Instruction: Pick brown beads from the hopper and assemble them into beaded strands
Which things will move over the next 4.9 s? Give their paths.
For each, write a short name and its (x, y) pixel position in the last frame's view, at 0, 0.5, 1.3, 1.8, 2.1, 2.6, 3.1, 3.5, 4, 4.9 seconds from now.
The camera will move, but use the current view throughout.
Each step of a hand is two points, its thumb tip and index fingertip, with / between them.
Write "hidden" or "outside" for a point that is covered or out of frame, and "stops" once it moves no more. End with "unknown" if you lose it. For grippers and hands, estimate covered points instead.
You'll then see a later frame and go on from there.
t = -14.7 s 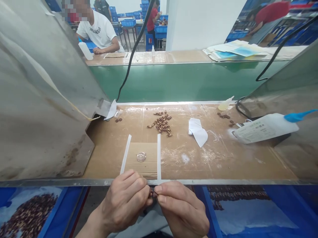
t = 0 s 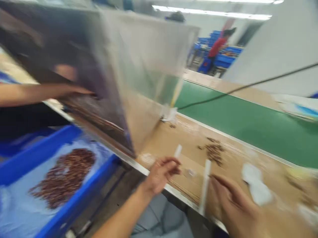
small copper-coloured bead fitting: hidden (196, 173) (194, 173) (194, 173) (194, 173) (197, 176) (195, 176) (197, 177) (201, 191) (199, 190)
left hand: (179, 166)/(179, 164) (179, 164)/(179, 161) (179, 165)/(181, 164) (178, 165)/(181, 165) (178, 166)/(180, 163) (181, 173)/(183, 173) (181, 174)/(184, 174) (181, 174)/(184, 174) (188, 182)/(191, 183) (191, 184)/(191, 187)

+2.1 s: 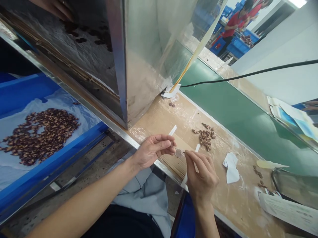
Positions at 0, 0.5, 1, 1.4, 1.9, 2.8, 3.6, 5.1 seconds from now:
small copper-coloured bead fitting: (184, 152) (187, 155) (185, 155) (186, 156) (191, 169) (190, 168) (187, 168) (198, 174)
left hand: (172, 143)/(174, 141) (173, 151)/(174, 150) (173, 151)/(175, 152) (173, 152)/(175, 151) (181, 160)/(181, 161) (184, 162)/(181, 164) (185, 162)/(183, 164) (183, 169)/(177, 184)
right hand: (189, 154)/(185, 153) (192, 157)/(189, 155) (190, 157)/(186, 155) (191, 159)/(188, 157) (196, 168)/(194, 167) (195, 168)/(195, 167) (191, 170)/(191, 168) (199, 171)/(200, 174)

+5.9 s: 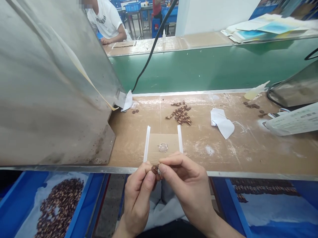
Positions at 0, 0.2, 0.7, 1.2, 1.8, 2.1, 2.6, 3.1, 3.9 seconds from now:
round brown bead: (155, 170) (156, 169) (158, 168) (159, 163) (161, 166) (161, 166) (159, 163) (162, 177) (163, 183)
small copper-coloured bead fitting: (158, 169) (160, 167) (163, 166) (162, 161) hidden hidden hidden (169, 177) (166, 183)
left hand: (151, 171)/(157, 187) (154, 169)/(158, 186) (155, 170)/(160, 183) (154, 163)/(157, 181) (162, 160)/(154, 178) (164, 163)/(153, 178) (156, 159)/(155, 179) (160, 182)/(165, 188) (161, 189)/(167, 192)
right hand: (160, 165)/(160, 169) (162, 165)/(162, 169) (164, 166)/(163, 169) (164, 160)/(165, 161) (155, 157)/(163, 161) (154, 158)/(163, 162) (161, 159)/(163, 162) (169, 181)/(168, 181) (165, 192)/(168, 187)

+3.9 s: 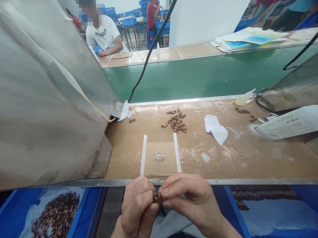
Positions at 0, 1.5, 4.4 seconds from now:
left hand: (156, 203)/(163, 206) (157, 176)/(153, 173) (152, 163)/(146, 157)
right hand: (160, 207)/(162, 202) (220, 144)/(216, 147) (243, 197)/(248, 198)

